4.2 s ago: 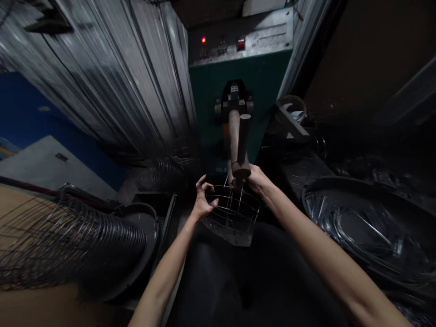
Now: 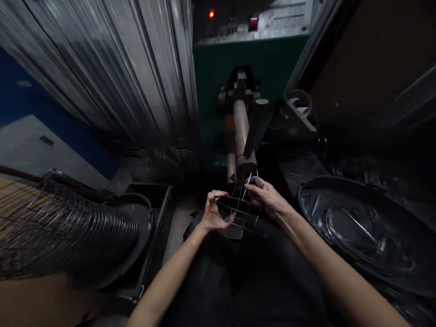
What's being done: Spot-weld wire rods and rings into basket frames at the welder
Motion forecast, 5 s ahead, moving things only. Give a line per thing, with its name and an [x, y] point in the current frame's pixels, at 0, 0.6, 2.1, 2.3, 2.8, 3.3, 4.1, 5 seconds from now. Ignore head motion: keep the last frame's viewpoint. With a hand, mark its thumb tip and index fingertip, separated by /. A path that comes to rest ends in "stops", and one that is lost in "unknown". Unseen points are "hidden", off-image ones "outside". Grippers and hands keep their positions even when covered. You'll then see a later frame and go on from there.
round wire basket frame with hoop handles: [242, 209] [234, 199] [232, 201] [233, 201] [255, 216] [265, 256] outside [247, 273]
left hand: [234, 213]/[223, 196] [231, 200]/[221, 181] [220, 196]/[213, 185] [221, 195]/[216, 183] [235, 211]/[239, 205] [244, 240]/[239, 249] [234, 226]/[238, 221] [229, 188]/[230, 187]
right hand: [244, 185]/[248, 185] [239, 174]/[246, 174] unknown

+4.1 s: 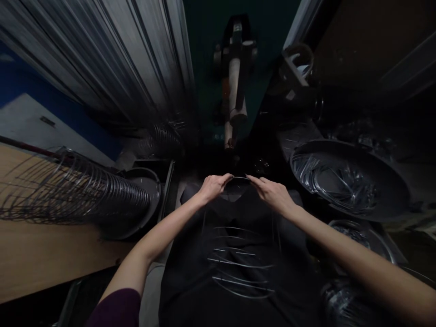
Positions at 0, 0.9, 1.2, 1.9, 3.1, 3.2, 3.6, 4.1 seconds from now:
round wire basket frame with hoop handles: [241, 247] [239, 212] [239, 212] [231, 210] [233, 195] [221, 187] [224, 171] [228, 172]
left hand: [229, 181]/[233, 178] [225, 150]/[226, 150] [225, 149]/[225, 150] [220, 149]/[220, 152] [196, 195]/[208, 203] [193, 191]/[200, 192] [200, 173]/[203, 179] [206, 166]/[210, 169]
right hand: [254, 185]/[248, 176] [250, 152]/[241, 148] [249, 152]/[241, 150] [240, 149]/[243, 153] [286, 158]/[277, 162] [290, 166]/[276, 161] [348, 239]/[353, 238] [335, 214]/[333, 212]

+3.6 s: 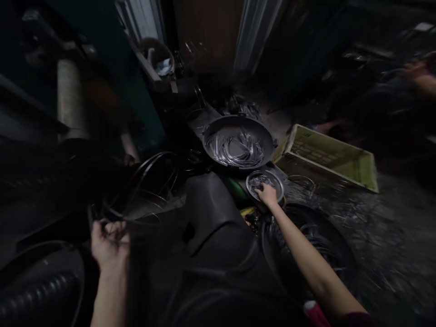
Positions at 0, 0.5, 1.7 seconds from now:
round wire basket frame with hoop handles: [136, 198] [134, 201] [113, 206]
small metal wire piece: hidden [241, 184] [127, 177]
left hand: [100, 221]/[106, 228] [96, 213]/[112, 209] [76, 213]/[97, 209]
right hand: [258, 188]/[261, 185] [239, 180]/[239, 179] [125, 180]/[135, 176]

